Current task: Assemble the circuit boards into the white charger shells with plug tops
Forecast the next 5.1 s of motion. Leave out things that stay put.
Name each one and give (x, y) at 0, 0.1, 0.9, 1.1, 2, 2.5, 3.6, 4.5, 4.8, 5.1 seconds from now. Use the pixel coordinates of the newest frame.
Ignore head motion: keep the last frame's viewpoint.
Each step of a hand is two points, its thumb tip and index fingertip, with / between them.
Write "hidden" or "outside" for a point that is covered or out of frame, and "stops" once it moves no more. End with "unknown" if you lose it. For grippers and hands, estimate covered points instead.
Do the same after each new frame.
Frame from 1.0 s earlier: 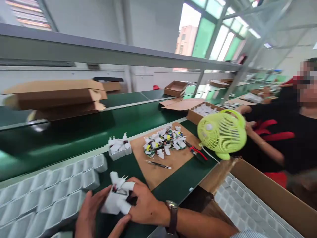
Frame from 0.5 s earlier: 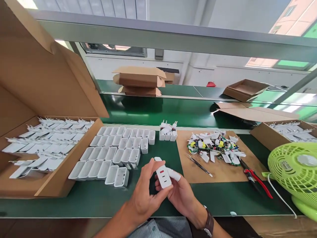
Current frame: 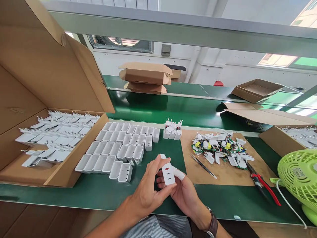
white charger with plug top: (168, 174) (168, 174) (168, 172) (167, 172) (164, 170) (191, 129) (185, 134) stops
white charger shell: (156, 135) (156, 135) (156, 135) (156, 135) (156, 135) (156, 135) (156, 135) (160, 149) stops
left hand: (169, 181)/(160, 154) (169, 181)/(159, 154) (168, 182)/(159, 154) (168, 182)/(159, 153) (163, 180)/(157, 157) (159, 177)/(154, 158) (123, 179)/(126, 170) (146, 150)/(150, 143) (150, 146)/(148, 145) (152, 145)/(148, 144)
right hand: (170, 168)/(162, 167) (171, 168)/(162, 167) (170, 169)/(162, 166) (170, 169)/(163, 165) (168, 166)/(163, 161) (194, 135)/(189, 132) (162, 146)/(159, 141) (168, 157)/(165, 160) (170, 160)/(166, 162) (169, 162)/(165, 162)

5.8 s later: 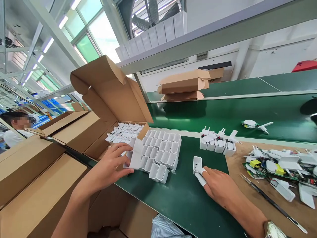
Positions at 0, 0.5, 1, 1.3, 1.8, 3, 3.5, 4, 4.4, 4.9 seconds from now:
white charger shell: (198, 165) (197, 165) (198, 165) (197, 165) (196, 164) hidden hidden (183, 182) (187, 181) (190, 180)
circuit board with plug top: (253, 125) (253, 125) (253, 125) (253, 125) (253, 125) (196, 119) (181, 115) (196, 173) (202, 179) (204, 183)
pair of white charger shells: (133, 156) (126, 173) (126, 185) (128, 184) (131, 173) stops
left hand: (132, 167)/(125, 169) (123, 187)/(117, 189) (118, 198)/(115, 204) (123, 196)/(117, 204) (144, 180)/(149, 173) unknown
right hand: (209, 178)/(205, 182) (210, 177)/(205, 181) (210, 177)/(205, 181) (208, 176)/(205, 181) (210, 178)/(204, 182) (203, 123)/(204, 121) (189, 121)/(187, 119) (211, 176)/(204, 167) (218, 184)/(209, 172) (220, 190)/(213, 175)

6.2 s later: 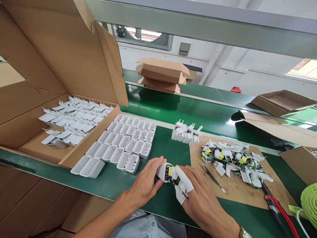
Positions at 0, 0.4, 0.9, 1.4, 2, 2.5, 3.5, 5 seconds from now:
white charger with plug top: (195, 138) (195, 138) (195, 138) (195, 138) (195, 138) (195, 138) (195, 138) (205, 141)
white charger shell: (162, 171) (163, 172) (164, 171) (167, 170) (170, 165) (168, 165) (164, 175) (177, 131)
circuit board with plug top: (172, 174) (172, 173) (171, 173) (166, 171) (163, 169) (161, 170) (164, 165) hidden
left hand: (161, 175)/(164, 158) (161, 176)/(164, 159) (162, 177)/(163, 158) (162, 179)/(164, 157) (162, 175)/(161, 157) (161, 172)/(164, 161) (167, 182)/(163, 161) (172, 137)/(168, 113)
right hand: (186, 186)/(175, 166) (187, 184)/(174, 167) (188, 185)/(172, 172) (177, 179)/(170, 166) (177, 177)/(168, 172) (173, 177)/(166, 172) (169, 172)/(163, 172) (200, 148)/(196, 143)

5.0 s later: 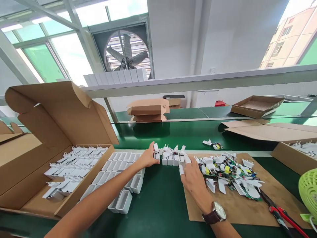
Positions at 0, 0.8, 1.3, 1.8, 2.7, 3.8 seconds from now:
white charger with plug top: (182, 159) (164, 134) (148, 134) stops
row of white chargers: (170, 157) (157, 133) (143, 134) stops
white charger shell: (157, 156) (148, 133) (136, 135) stops
white charger shell: (124, 201) (124, 201) (124, 201) (124, 201) (124, 200) (161, 184)
circuit board with plug top: (214, 145) (214, 145) (214, 145) (185, 141) (158, 186) (169, 177)
left hand: (159, 162)/(154, 141) (151, 133)/(149, 130) (143, 129)/(141, 127) (136, 139)/(135, 129) (117, 212)/(120, 211) (161, 192)/(159, 171)
right hand: (184, 167)/(180, 163) (162, 141)/(165, 139) (163, 138)/(165, 135) (183, 140)/(185, 137) (165, 192)/(169, 194) (179, 187)/(172, 173)

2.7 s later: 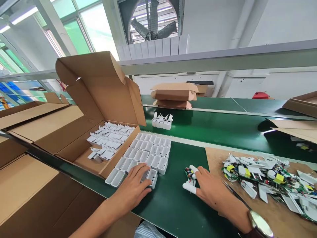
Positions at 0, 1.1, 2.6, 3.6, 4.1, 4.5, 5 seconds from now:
white charger shell: (152, 178) (186, 174) (184, 171) (185, 173) (184, 172) (184, 172) (186, 176)
circuit board with plug top: (191, 175) (196, 179) (194, 176) (193, 176) (192, 175) (191, 175) (193, 180)
left hand: (147, 186)/(149, 186) (187, 180)/(187, 160) (184, 173)/(186, 156) (183, 173)/(188, 159) (184, 173)/(188, 159) (184, 174)/(187, 159) (188, 178)/(189, 163)
right hand: (193, 181)/(196, 184) (208, 180)/(200, 165) (205, 177)/(199, 161) (203, 177)/(196, 159) (202, 177)/(196, 158) (202, 177)/(194, 160) (195, 181)/(192, 163)

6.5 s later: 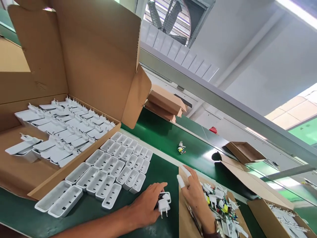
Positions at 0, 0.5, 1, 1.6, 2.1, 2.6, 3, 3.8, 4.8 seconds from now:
white charger shell: (165, 198) (165, 198) (165, 196) (163, 195) (164, 198) (167, 196) (167, 198) (173, 201) (168, 198)
circuit board with plug top: (164, 203) (164, 203) (163, 200) (161, 192) (163, 191) (166, 190) (166, 192) (172, 194) (170, 192)
circuit board with plug top: (181, 148) (176, 146) (193, 179) (192, 177) (192, 177) (192, 177) (192, 177) hidden hidden
left hand: (158, 207)/(167, 186) (160, 207)/(167, 186) (154, 206)/(168, 186) (164, 197)/(162, 177) (162, 194)/(157, 172) (162, 193)/(158, 176) (162, 192)/(158, 176) (166, 208)/(169, 185) (163, 205)/(171, 185)
right hand: (181, 175)/(179, 166) (172, 148)/(174, 145) (191, 179)/(193, 178) (165, 208)/(162, 194) (167, 209)/(162, 198) (168, 206)/(169, 192) (169, 207)/(168, 194) (178, 198)/(168, 191) (172, 204)/(169, 191)

